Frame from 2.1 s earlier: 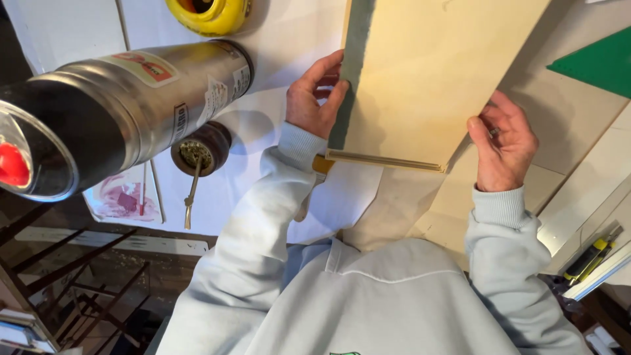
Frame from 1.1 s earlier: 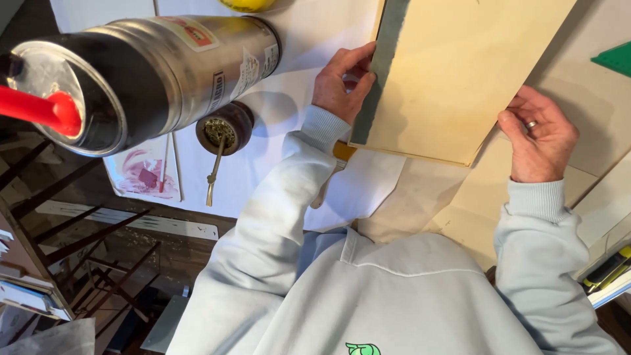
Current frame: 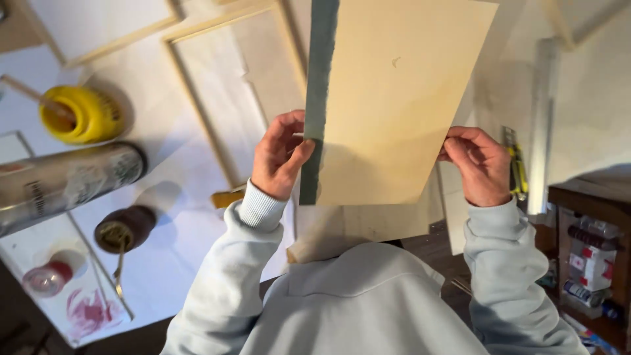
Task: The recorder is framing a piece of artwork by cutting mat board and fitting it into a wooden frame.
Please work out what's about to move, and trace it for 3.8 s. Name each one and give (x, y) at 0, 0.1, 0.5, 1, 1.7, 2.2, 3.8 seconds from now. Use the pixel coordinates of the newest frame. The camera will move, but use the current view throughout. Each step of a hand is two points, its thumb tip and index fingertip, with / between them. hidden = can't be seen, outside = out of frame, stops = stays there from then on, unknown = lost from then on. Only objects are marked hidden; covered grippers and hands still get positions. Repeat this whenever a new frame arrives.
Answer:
street painting on board with green-striped cream back: (385, 99) (407, 114) (488, 187) (569, 245) (506, 157) (562, 158) (449, 157)
plain cream paper sheet: (385, 217) (385, 217) (385, 217) (385, 217) (385, 217) (389, 189) (286, 310)
left hand: (312, 141)/(308, 116) (341, 157)/(335, 130) (481, 243)/(467, 211) (501, 266)/(512, 241) (356, 225)/(324, 220) (364, 194)/(331, 193) outside/(196, 316)
right hand: (446, 142)/(447, 130) (464, 150)/(487, 120) (465, 293)/(499, 250) outside (555, 217)/(563, 202) (579, 228)/(601, 211) (509, 112)/(496, 87)

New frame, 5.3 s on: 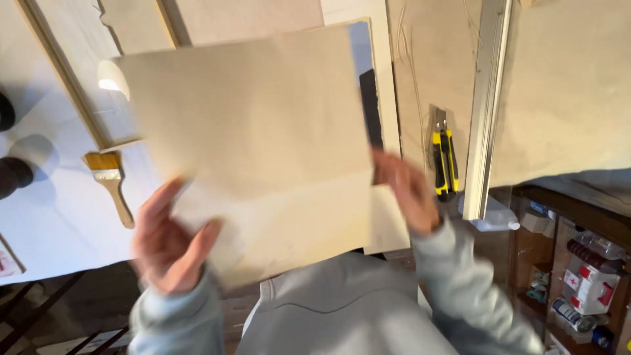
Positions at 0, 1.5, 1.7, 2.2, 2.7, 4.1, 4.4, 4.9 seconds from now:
plain cream paper sheet: (254, 153) (319, 106) (315, 109) (314, 106) (316, 105) (305, 105) stops
long metal straightedge: (486, 106) (486, 106) (486, 106) (486, 106) (486, 106) (381, 113) (382, 111) (372, 92)
left hand: (218, 226)/(175, 184) (375, 105)/(359, 62) (374, 105)/(358, 62) (375, 106)/(355, 62) (375, 108)/(356, 63) (361, 104)/(358, 63) (343, 98)/(354, 61) (375, 90)/(358, 43)
right hand: (395, 163)/(372, 148) (377, 173)/(387, 155) (378, 175)/(389, 158) (377, 185)/(386, 164) (375, 183)/(382, 165) (393, 223)/(405, 205) (393, 215)/(404, 200) (383, 213)/(394, 196)

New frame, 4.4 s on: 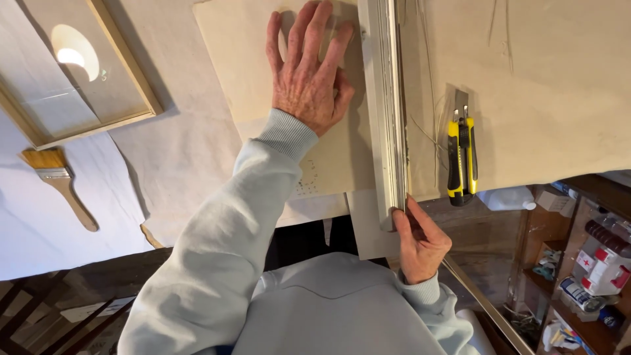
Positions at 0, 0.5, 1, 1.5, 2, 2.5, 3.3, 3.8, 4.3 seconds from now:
long metal straightedge: (385, 104) (367, 92) (363, 72) (362, 66) (357, 66) (357, 69) (355, 84) (358, 87) (363, 87)
left hand: (334, 75)/(347, 23) (376, 67)/outside (374, 62)/outside (373, 58)/outside (369, 58)/outside (371, 57)/outside (359, 68)/(332, 12) (350, 58)/(324, 8) (361, 57)/(337, 9)
right hand: (397, 217)/(410, 199) (385, 215)/(398, 196) (383, 214)/(396, 197) (383, 212)/(394, 199) (382, 221)/(390, 206) (383, 226)/(391, 210) (387, 210)/(398, 195) (387, 204)/(398, 189) (388, 204)/(400, 189)

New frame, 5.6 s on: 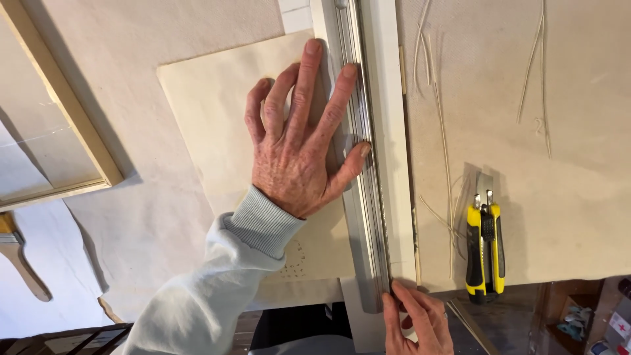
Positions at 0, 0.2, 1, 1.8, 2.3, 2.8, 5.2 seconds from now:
long metal straightedge: (358, 150) (359, 152) (363, 158) (371, 175) (365, 136) stops
left hand: (374, 141)/(354, 71) (376, 142)/(355, 72) (384, 152)/(353, 73) (383, 143)/(359, 66) (391, 141)/(371, 69) (382, 138)/(363, 65) (352, 167)/(339, 53)
right hand: (385, 301)/(395, 289) (387, 300)/(397, 289) (387, 306)/(398, 294) (395, 323)/(406, 312) (510, 262)/(524, 226) outside (443, 278)/(470, 240)

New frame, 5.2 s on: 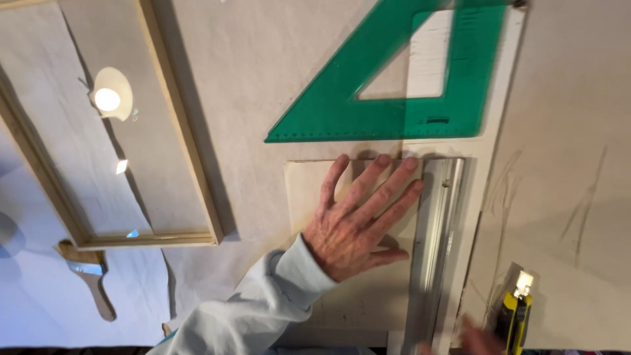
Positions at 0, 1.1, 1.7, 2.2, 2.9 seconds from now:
green plastic set square: (414, 79) (428, 94) (431, 93) (432, 96) (424, 107)
left hand: (401, 257)/(418, 183) (340, 213)/(334, 191) (320, 196)/(301, 160) stops
right hand: (443, 334)/(470, 308) (463, 136)/(479, 69) (467, 137)/(489, 61) (468, 142)/(492, 66) (469, 151)/(487, 87)

